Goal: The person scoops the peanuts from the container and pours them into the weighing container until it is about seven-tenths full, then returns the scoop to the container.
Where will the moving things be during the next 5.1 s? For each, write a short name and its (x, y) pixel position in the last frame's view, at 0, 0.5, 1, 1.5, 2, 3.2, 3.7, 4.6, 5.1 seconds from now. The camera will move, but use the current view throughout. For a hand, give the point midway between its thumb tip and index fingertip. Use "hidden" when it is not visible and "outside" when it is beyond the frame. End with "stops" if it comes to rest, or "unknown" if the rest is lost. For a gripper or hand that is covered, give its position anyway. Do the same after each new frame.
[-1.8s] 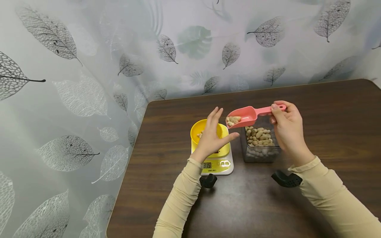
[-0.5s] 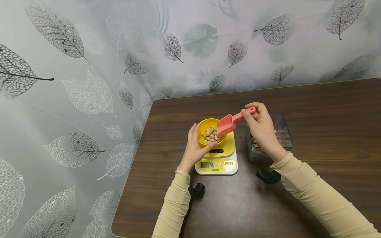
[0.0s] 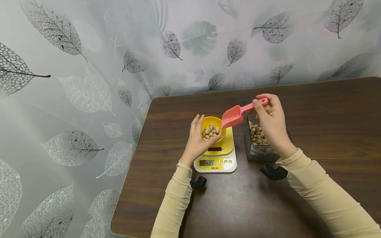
pink plastic scoop: (238, 113) (269, 104) (278, 115) (277, 123) (277, 125) (271, 131) (274, 133) stops
left hand: (213, 125) (242, 120) (260, 128) (260, 130) stops
right hand: (258, 99) (295, 89) (293, 96) (278, 113) (282, 118) (286, 122) (287, 122) (288, 125) (286, 127)

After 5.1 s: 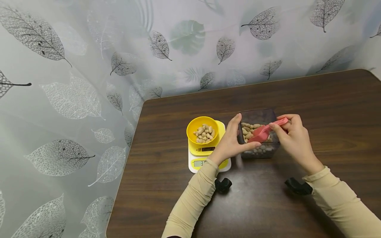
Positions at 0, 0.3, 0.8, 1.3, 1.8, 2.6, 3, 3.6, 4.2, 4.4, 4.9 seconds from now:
pink plastic scoop: (266, 131) (261, 130) (262, 129) (261, 131) (260, 127) (267, 127) (270, 126) (273, 125) (271, 126) (273, 125) (275, 123)
scoopful of peanuts: hidden hidden hidden hidden (248, 130) (249, 130) (251, 128) (254, 126) (251, 127) (254, 125) (256, 122)
right hand: (276, 123) (277, 125) (277, 123) (278, 119) (279, 119) (290, 119) (293, 119) (297, 119) (295, 119) (299, 119) (302, 119)

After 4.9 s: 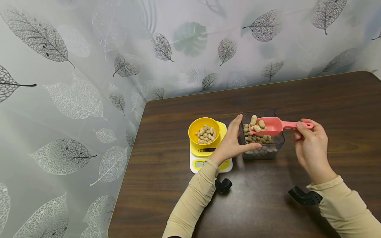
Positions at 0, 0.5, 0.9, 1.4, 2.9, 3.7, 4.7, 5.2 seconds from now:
pink plastic scoop: (276, 125) (274, 119) (256, 112) (226, 116) (221, 119) (249, 108) (266, 121) (266, 125)
scoopful of peanuts: (257, 124) (254, 120) (237, 114) (210, 119) hidden hidden hidden hidden
left hand: (252, 129) (248, 124) (231, 117) (205, 119) (204, 130) (215, 119) (251, 129) (253, 129)
right hand: (303, 121) (300, 113) (280, 105) (248, 107) (238, 110) (272, 97) (272, 107) (268, 112)

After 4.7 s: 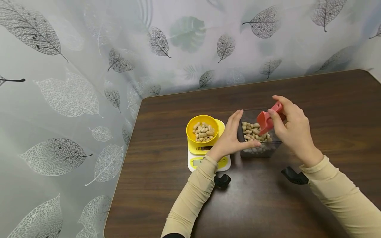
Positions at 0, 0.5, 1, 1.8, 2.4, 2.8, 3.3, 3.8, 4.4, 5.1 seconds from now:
pink plastic scoop: (268, 118) (268, 122) (266, 126) (265, 125) (263, 128) (263, 127) (262, 127) (262, 128) (262, 127) (265, 125)
right hand: (273, 104) (269, 109) (270, 114) (278, 115) (278, 113) (277, 115) (277, 116) (276, 117) (278, 116) (288, 114)

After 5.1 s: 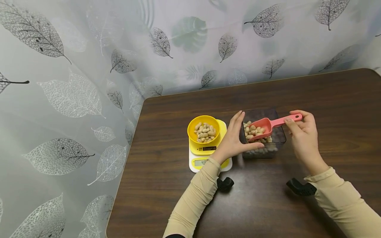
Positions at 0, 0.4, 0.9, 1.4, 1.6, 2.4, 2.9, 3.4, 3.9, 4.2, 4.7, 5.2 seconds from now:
pink plastic scoop: (267, 126) (270, 125) (272, 127) (271, 125) (268, 126) (269, 126) (273, 124) (259, 110) (227, 111) (220, 115) (221, 115) (235, 107)
scoopful of peanuts: (256, 131) (256, 131) (257, 132) (256, 131) (256, 131) (256, 131) (257, 128) (243, 115) (215, 117) (210, 122) hidden hidden
right hand: (290, 115) (293, 115) (296, 115) (295, 115) (291, 116) (292, 117) (297, 115) (284, 100) (248, 98) (235, 102) (235, 102) (256, 94)

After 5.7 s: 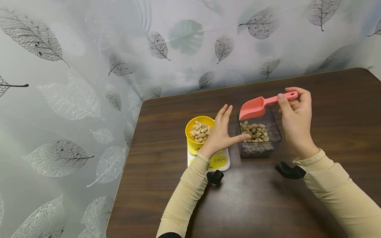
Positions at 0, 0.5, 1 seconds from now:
pink plastic scoop: (260, 105) (260, 117) (255, 128)
left hand: (241, 120) (250, 125) (250, 128)
right hand: (284, 91) (288, 101) (277, 112)

